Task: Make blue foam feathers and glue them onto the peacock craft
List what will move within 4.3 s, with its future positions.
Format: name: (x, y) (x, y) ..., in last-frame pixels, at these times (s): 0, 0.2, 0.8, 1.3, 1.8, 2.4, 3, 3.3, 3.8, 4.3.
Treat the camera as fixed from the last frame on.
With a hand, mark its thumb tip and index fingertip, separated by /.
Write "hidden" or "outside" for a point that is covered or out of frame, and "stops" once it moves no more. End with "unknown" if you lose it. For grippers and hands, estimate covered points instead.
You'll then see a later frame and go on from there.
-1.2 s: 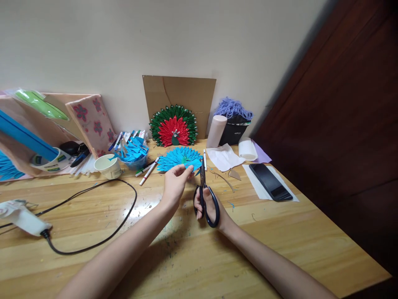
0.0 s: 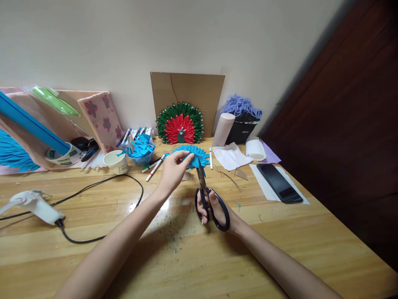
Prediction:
left hand: (195, 155)/(196, 157) (195, 155)/(195, 157) (193, 154)/(192, 155) (195, 155)/(195, 158) (195, 156)/(195, 158) (196, 155)/(195, 159) (194, 154)/(194, 158) (194, 154)/(193, 156) (198, 157)/(194, 159) (202, 160)/(199, 156)

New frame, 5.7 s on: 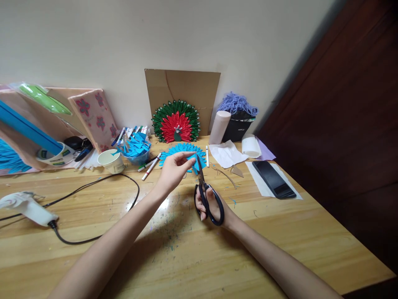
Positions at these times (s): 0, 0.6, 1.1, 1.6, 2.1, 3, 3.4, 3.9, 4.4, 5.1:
black scissors: (203, 186) (203, 186) (203, 186) (204, 184) (222, 173) (215, 176) (221, 174) (212, 181) (210, 181) (215, 172)
blue foam strip: (195, 166) (195, 169) (195, 167) (201, 170) (187, 180) (186, 177) (200, 175) (194, 199) (194, 197) (197, 185)
left hand: (198, 159)/(197, 153) (198, 160)/(198, 154) (198, 160)/(197, 154) (197, 159)/(196, 156) (164, 182)/(164, 183) (178, 180)/(176, 178) (200, 177)/(195, 178) (199, 185)/(205, 179) (198, 196)/(206, 183) (200, 186)/(199, 183)
right hand: (210, 189)/(197, 198) (210, 188)/(197, 198) (206, 188)/(198, 197) (203, 187)/(199, 195) (228, 170)/(213, 182) (218, 172)/(208, 184) (204, 176)/(210, 174) (197, 196)/(204, 187) (198, 197)/(202, 187) (204, 183)/(208, 174)

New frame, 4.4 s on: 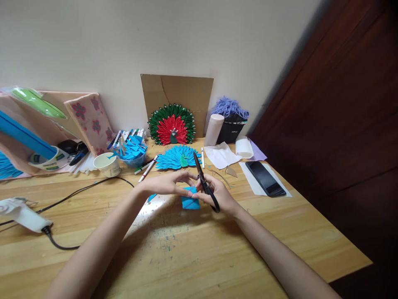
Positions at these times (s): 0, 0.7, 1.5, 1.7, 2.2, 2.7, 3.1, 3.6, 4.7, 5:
black scissors: (205, 182) (209, 173) (195, 187) (195, 189) (195, 189) stops
blue foam strip: (190, 198) (193, 186) (170, 171) (172, 175) (177, 167) (174, 169) (173, 169) (173, 169) (173, 176) (172, 178)
left hand: (194, 197)/(202, 184) (195, 187)/(194, 183) (180, 160)/(177, 166) (181, 162)/(176, 167) (183, 164)/(175, 169) (182, 164)/(176, 169) (182, 163)/(176, 169) (182, 163)/(177, 169) (183, 167)/(178, 172) (183, 169)/(177, 174)
right hand: (193, 197)/(197, 188) (199, 183)/(203, 175) (212, 186)/(191, 203) (210, 188)/(190, 204) (209, 188)/(190, 204) (209, 191)/(192, 204) (204, 193)/(192, 204) (203, 194)/(193, 203) (206, 193)/(192, 204) (203, 195)/(193, 206)

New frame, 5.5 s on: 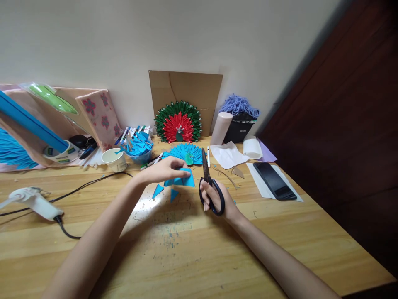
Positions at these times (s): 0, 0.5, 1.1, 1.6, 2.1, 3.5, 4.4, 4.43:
black scissors: (208, 181) (217, 176) (222, 175) (232, 175) (205, 187) stops
blue foam strip: (182, 179) (196, 176) (204, 169) (211, 169) (185, 154) (194, 161) (191, 163) (191, 163)
left hand: (191, 175)/(186, 179) (201, 170)/(196, 170) (208, 170)/(197, 174) (213, 171)/(207, 176) (189, 150)/(183, 152) (199, 160)/(192, 163) (196, 156)/(191, 162) (196, 156)/(191, 162)
right hand: (202, 183)/(201, 190) (206, 177)/(208, 179) (213, 174)/(211, 176) (219, 171)/(217, 175) (216, 191)/(197, 200) (214, 185)/(195, 200) (205, 191)/(199, 197) (205, 191)/(200, 197)

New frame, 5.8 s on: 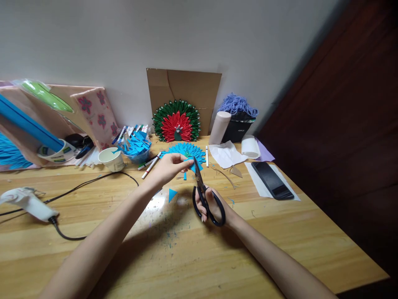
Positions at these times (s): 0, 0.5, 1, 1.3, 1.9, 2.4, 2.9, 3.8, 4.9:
black scissors: (201, 189) (201, 188) (200, 188) (202, 187) (204, 185) (212, 181) (222, 171) (201, 186) (200, 187)
blue foam strip: (191, 167) (190, 168) (190, 169) (181, 180) (182, 182) (194, 173) (196, 167) (178, 153) (183, 157)
left hand: (198, 161)/(190, 168) (197, 162)/(190, 168) (197, 165)/(192, 170) (177, 187)/(170, 189) (176, 179)/(184, 175) (197, 162)/(187, 172) unknown
right hand: (210, 190)/(196, 200) (206, 190)/(197, 201) (205, 190)/(196, 200) (207, 189)/(197, 200) (209, 183)/(199, 195) (194, 184)/(203, 182) (204, 174)/(211, 174) (212, 181)/(191, 197) (208, 186)/(196, 197)

